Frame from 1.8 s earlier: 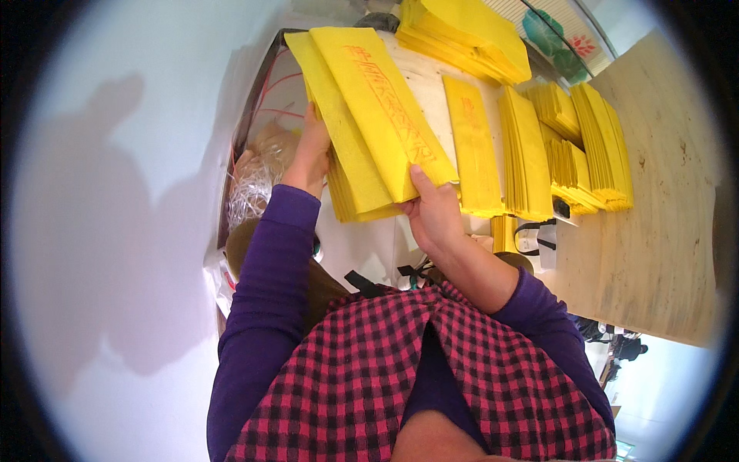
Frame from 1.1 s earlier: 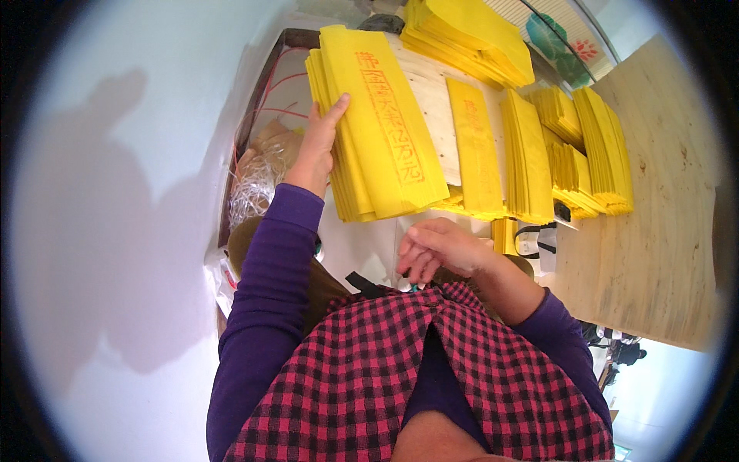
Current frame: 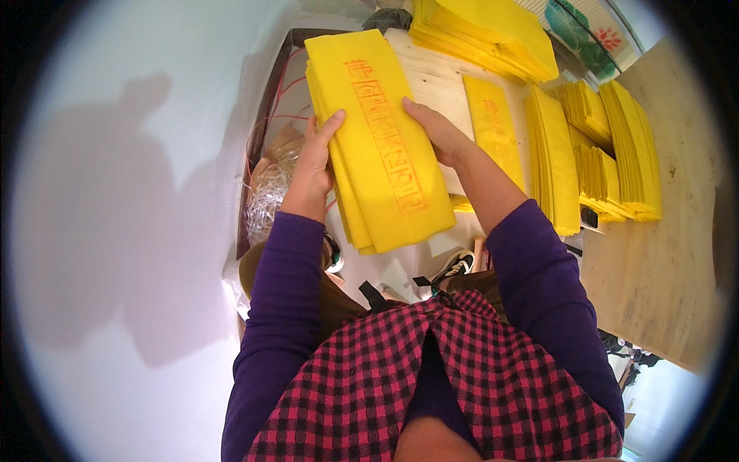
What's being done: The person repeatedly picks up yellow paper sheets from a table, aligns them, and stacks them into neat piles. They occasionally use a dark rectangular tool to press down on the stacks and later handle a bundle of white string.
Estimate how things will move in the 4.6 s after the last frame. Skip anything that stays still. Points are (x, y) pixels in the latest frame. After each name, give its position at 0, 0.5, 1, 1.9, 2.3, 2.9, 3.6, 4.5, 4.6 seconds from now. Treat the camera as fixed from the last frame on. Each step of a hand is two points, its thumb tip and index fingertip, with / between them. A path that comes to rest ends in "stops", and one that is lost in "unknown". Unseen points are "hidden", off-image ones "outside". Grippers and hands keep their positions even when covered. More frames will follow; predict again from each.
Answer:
stack of yellow paper with red print: (378, 139) (369, 143) (368, 141) (468, 80) (468, 62) (474, 53) (465, 58) (487, 69) (491, 70)
left hand: (341, 112)/(331, 109) (337, 119)/(331, 114) (344, 127)/(322, 105) (457, 59)/(455, 17) (442, 96)/(439, 46) (429, 82)/(420, 42) (420, 80)/(412, 45) (482, 49)/(469, 21) (486, 40)/(470, 15)
right hand: (404, 99)/(388, 113) (394, 100)/(379, 117) (399, 109)/(381, 117) (503, 75)/(512, 42) (489, 116)/(508, 51) (501, 126)/(513, 57) (497, 130)/(499, 67) (504, 85)/(518, 50) (513, 78)/(524, 46)

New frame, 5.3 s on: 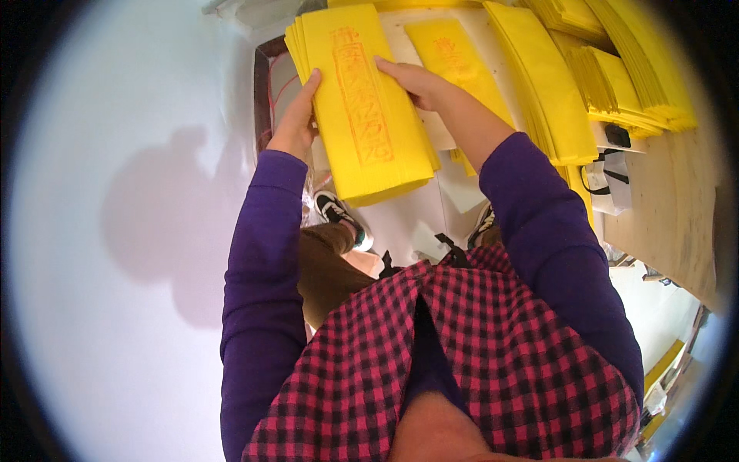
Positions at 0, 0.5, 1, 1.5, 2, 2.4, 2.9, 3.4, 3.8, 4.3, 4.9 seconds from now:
stack of yellow paper with red print: (361, 102) (359, 101) (362, 102) (360, 89) (363, 77) (363, 74) (359, 75) (372, 100) (372, 102) (371, 91) (367, 91)
left hand: (316, 71)/(329, 79) (311, 76)/(328, 78) (311, 78)/(328, 79) (263, 15)/(284, 1) (302, 36)/(310, 20) (304, 42)/(305, 22) (291, 27)/(300, 12) (287, 8)/(312, 14) (307, 80)/(325, 94) (340, 137)/(322, 114) (367, 154)/(330, 118)
right hand: (372, 57)/(364, 77) (371, 63)/(363, 80) (372, 58)/(360, 79) outside (386, 34)/(382, 12) (381, 34)/(375, 20) (386, 31)/(380, 22) outside/(341, 8) (394, 47)/(384, 72) (409, 48)/(397, 61) (392, 42)/(392, 43)

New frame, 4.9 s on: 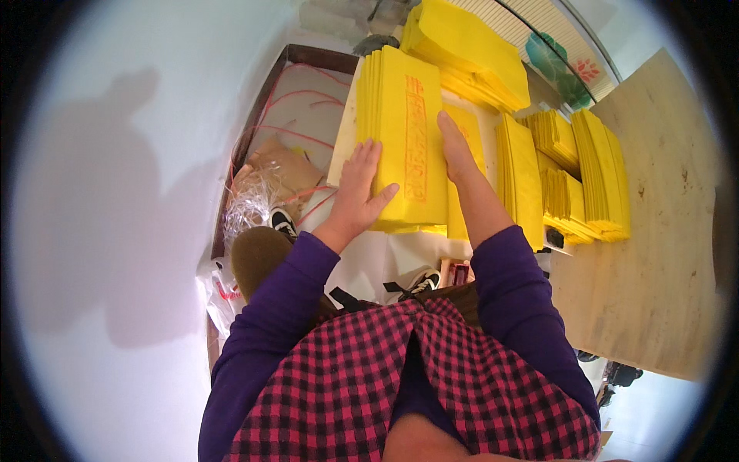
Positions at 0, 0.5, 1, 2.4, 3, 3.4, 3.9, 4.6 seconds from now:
stack of yellow paper with red print: (403, 139) (401, 151) (401, 162) (394, 170) (394, 174) stops
left hand: (396, 189)/(376, 145) (331, 160)/(336, 150) (335, 200)/(345, 192) (382, 223)/(381, 214) (379, 219)/(380, 213) (388, 219)/(390, 216) stops
right hand: (442, 113)/(430, 112) (453, 124)/(432, 126) (466, 170)/(442, 172) (411, 214)/(406, 210) (410, 218)/(412, 219) (410, 221)/(412, 214) (409, 219)/(408, 218) (408, 220)/(405, 218)

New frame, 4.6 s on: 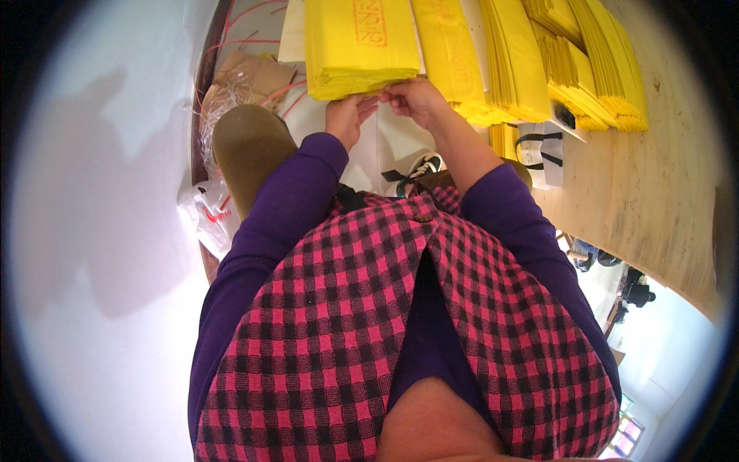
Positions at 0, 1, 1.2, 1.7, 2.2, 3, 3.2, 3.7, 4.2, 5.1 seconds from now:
stack of yellow paper with red print: (361, 46) (358, 20) (357, 12) (351, 8) (365, 14) (363, 13) (364, 14) (359, 8) (361, 17) (358, 37)
left hand: (362, 88)/(366, 84) (353, 96)/(349, 86) (340, 108)/(331, 93) (268, 27)/(276, 18) outside outside outside outside outside (286, 71)/(307, 77)
right hand: (386, 88)/(383, 88) (387, 95)/(382, 97) (390, 100)/(384, 102) (452, 37)/(438, 43) outside outside outside outside outside (414, 77)/(381, 87)

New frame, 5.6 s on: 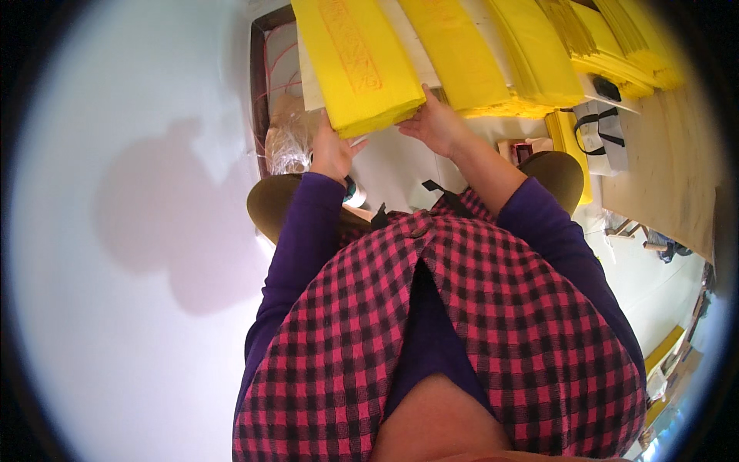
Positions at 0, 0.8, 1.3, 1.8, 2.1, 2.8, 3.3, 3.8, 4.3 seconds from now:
stack of yellow paper with red print: (358, 64) (350, 54) (351, 49) (351, 49) (349, 48) (362, 50) (362, 51) (353, 55) (351, 48)
left hand: (325, 108)/(349, 106) (311, 89)/(340, 86) (287, 102)/(304, 99) (293, 81)/(304, 73) (300, 38)/(308, 28) (338, 33)/(307, 19) (330, 30)/(301, 19) (308, 25)/(287, 23) (222, 108)/(219, 102)
right hand: (423, 83)/(397, 99) (408, 71)/(387, 77) (428, 59)/(414, 65) (422, 38)/(413, 38) outside outside outside (348, 14)/outside outside

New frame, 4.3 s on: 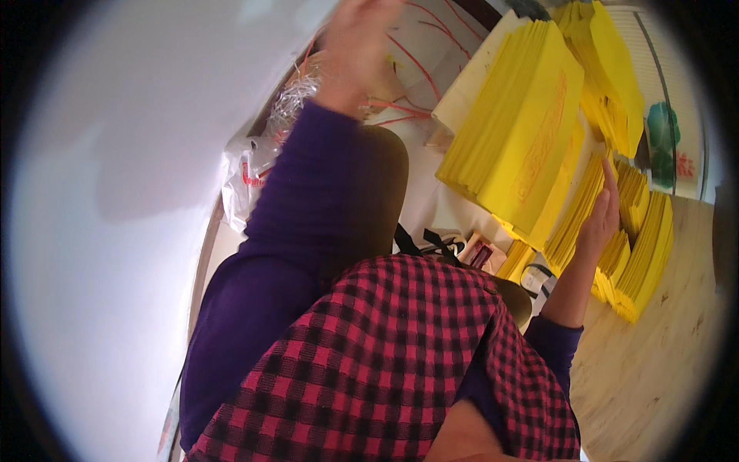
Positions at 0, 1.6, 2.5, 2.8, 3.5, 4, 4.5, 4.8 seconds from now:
white tote bag with black handles: (538, 281) (542, 283) (526, 292) (517, 290) (508, 289) (522, 293) (535, 303) (535, 303)
left hand: (389, 13)/outside (397, 172)/(391, 170) (385, 172)/(375, 168) (379, 174)/(369, 170) (359, 185)/(347, 179) (344, 182)/(333, 177) (259, 149)/(251, 145) (280, 112)/(272, 96)
right hand: (607, 190)/(606, 167) (523, 298)/(527, 298) (509, 305)/(505, 304) (496, 305)/(497, 304) (494, 296)/(498, 297) (514, 314)/(515, 314) (553, 339)/(549, 336) (569, 353)/(564, 349)

